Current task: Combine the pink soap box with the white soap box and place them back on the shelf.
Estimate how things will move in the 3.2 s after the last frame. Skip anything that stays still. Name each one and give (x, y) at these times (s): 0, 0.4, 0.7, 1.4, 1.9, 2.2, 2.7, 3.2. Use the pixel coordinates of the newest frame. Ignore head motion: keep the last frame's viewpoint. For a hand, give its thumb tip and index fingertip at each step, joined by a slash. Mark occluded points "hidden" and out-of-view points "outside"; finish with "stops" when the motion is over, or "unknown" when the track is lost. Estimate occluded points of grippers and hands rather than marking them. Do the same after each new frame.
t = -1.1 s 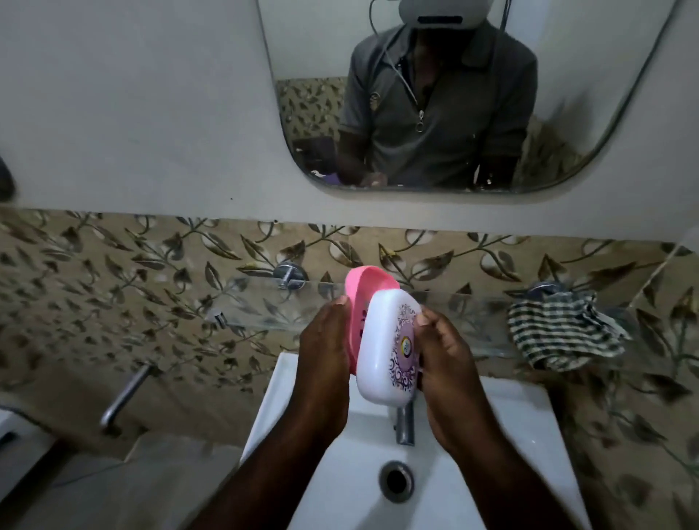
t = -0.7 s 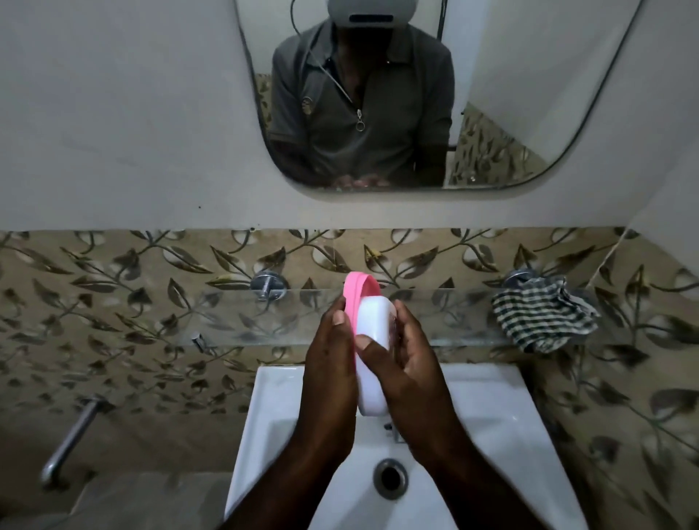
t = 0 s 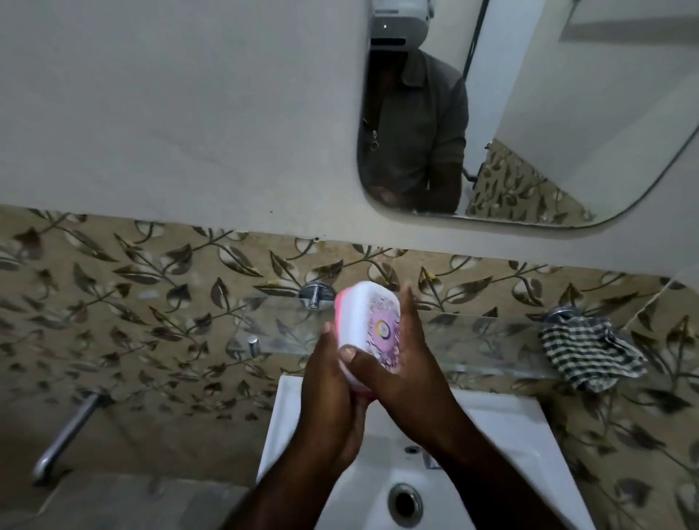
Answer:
pink soap box base: (340, 317) (341, 330) (342, 340) (345, 361) stops
white patterned soap box lid: (371, 331) (345, 322) (344, 320) (336, 321) stops
checkered cloth: (590, 351) (590, 351) (590, 351) (591, 358) (617, 448) (577, 482) (518, 430) (517, 423)
left hand: (339, 320)/(372, 313) (327, 335)/(361, 351) (318, 332)/(351, 354) (554, 422)/(551, 433) (616, 435)/(613, 420) (565, 474)/(559, 458) (512, 450)/(499, 414) (518, 433)/(503, 400)
right hand: (341, 356)/(396, 282) (319, 358)/(341, 305) (313, 358)/(339, 300) (562, 402)/(569, 339) (653, 420)/(621, 406) (592, 468)/(577, 452) (534, 441)/(539, 416) (504, 443)/(506, 426)

